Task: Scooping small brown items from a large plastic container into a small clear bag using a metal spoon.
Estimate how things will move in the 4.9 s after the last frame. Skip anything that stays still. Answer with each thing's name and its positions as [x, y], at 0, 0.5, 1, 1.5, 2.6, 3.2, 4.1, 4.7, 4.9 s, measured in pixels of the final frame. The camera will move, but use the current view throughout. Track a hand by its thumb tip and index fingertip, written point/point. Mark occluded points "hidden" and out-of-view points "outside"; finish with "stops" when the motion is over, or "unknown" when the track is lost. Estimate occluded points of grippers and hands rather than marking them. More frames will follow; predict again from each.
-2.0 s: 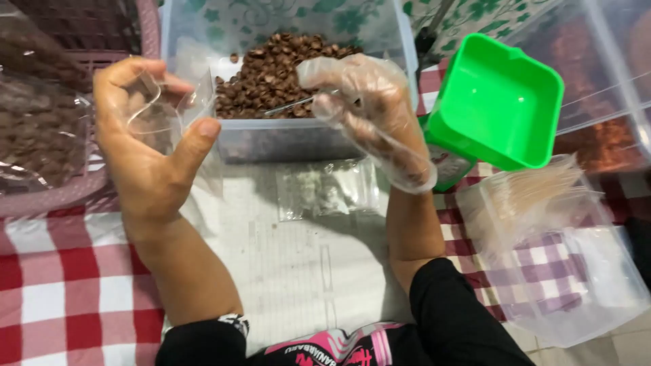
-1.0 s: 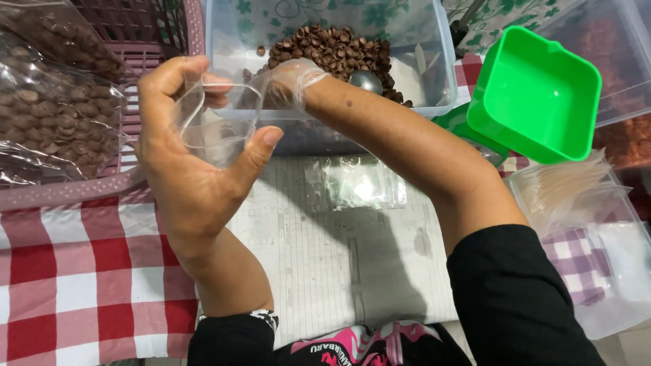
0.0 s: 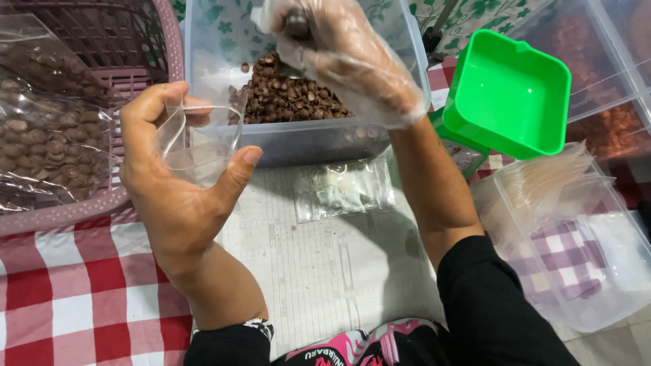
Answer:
small clear plastic bag: [200, 140] [214, 139] [229, 135] [241, 127] [253, 125] [235, 140] [238, 85] stops
metal ladle with dark handle: [295, 46] [306, 69] [337, 94] [397, 85] [330, 95] [326, 96] [333, 100] stops
left hand: [254, 150]/[179, 89] [266, 143]/[199, 89] [276, 142]/[211, 88] [285, 135]/[226, 84] [293, 135]/[241, 84] [308, 139]/[226, 85] [277, 86]/[205, 36] [282, 87]/[212, 36] [283, 88]/[214, 35]
right hand: [271, 49]/[277, 47] [320, 95]/[284, 83] [329, 99]/[340, 110] [388, 94]/[372, 94] [311, 109]/[319, 99] [304, 111]/[308, 96] [308, 104]/[316, 119] [313, 113]/[317, 111] [317, 117]/[322, 110]

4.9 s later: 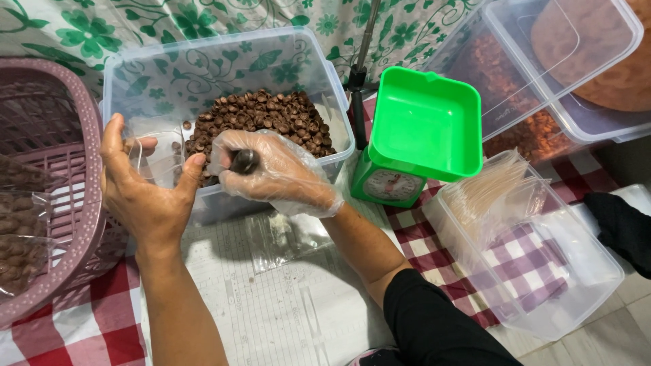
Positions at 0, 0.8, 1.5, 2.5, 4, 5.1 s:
metal ladle with dark handle: [242, 163] [289, 153] [310, 127] [281, 114] [178, 116] [210, 132]
right hand: [230, 181]/[233, 173] [293, 162]/[297, 166] [318, 136]/[312, 128] [296, 121]/[294, 117] [171, 121]/[174, 118] [204, 140]/[213, 153]

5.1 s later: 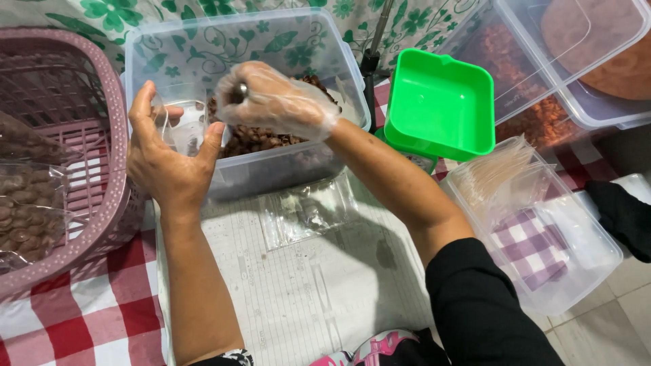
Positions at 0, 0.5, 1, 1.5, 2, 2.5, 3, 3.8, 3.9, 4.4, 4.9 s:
metal ladle with dark handle: [234, 104] [309, 77] [240, 58] [227, 84] [253, 107] [300, 64] [222, 71] [265, 57] [279, 60] [285, 58] [197, 94]
right hand: [228, 111]/[237, 124] [300, 75]/[308, 92] [237, 46]/[254, 55] [198, 90]/[211, 99] [236, 109]/[246, 114] [305, 66]/[303, 74] [225, 78]/[219, 74] [278, 70]/[272, 74] [289, 69]/[288, 70] [293, 54]/[298, 64] [169, 88]/[185, 92]

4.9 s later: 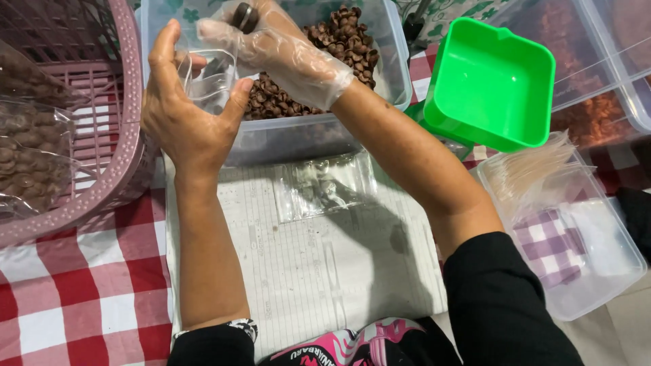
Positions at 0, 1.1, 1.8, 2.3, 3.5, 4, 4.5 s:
metal ladle with dark handle: [230, 43] [356, 56] [351, 66] [363, 61] [304, 86] [334, 74] [349, 62]
right hand: [200, 32]/[214, 39] [361, 40]/[352, 53] [355, 69]/[357, 57] [355, 51]/[359, 56] [295, 94]/[290, 84] [339, 40]/[338, 48] [375, 18]/[379, 19]

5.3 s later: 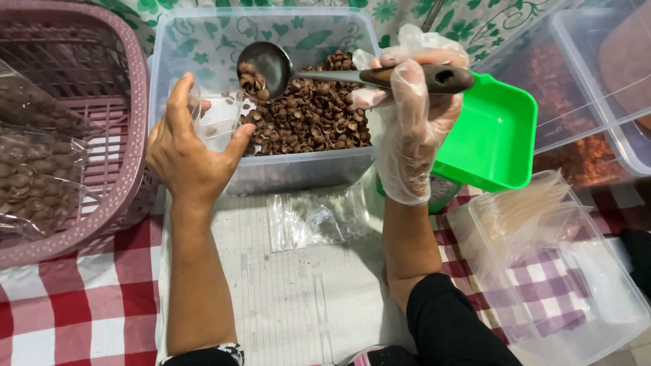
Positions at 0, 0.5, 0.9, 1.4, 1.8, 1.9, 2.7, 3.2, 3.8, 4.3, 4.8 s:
metal ladle with dark handle: [346, 76] [349, 77] [318, 109] [305, 128] [332, 106] [345, 89] [285, 130] [298, 123] stops
scoopful of brown cereal shells: [252, 81] [241, 65] [219, 78] hidden hidden hidden hidden hidden hidden hidden hidden
right hand: [407, 65]/[415, 66] [438, 89]/[441, 83] [380, 150]/[372, 119] [364, 190]/[350, 166] [390, 161]/[381, 169] [398, 138]/[388, 134] [280, 136]/[276, 131] [293, 116]/[291, 116] [288, 122]/[289, 125] [285, 126]/[288, 126] [284, 127]/[286, 128]

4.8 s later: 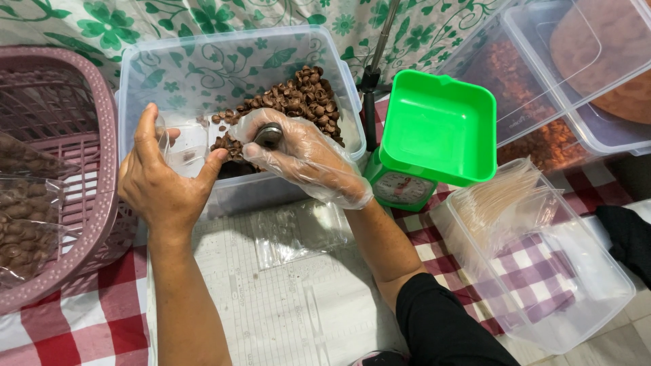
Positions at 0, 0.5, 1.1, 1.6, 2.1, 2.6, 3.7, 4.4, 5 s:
right hand: [244, 149]/[248, 148] [244, 149]/[249, 150] [246, 139]/[251, 138] [247, 138]/[251, 138] [243, 146]/[248, 148] [239, 156]/[241, 153] [266, 114]/[276, 114] [247, 137]/[248, 134] [261, 116]/[268, 115]

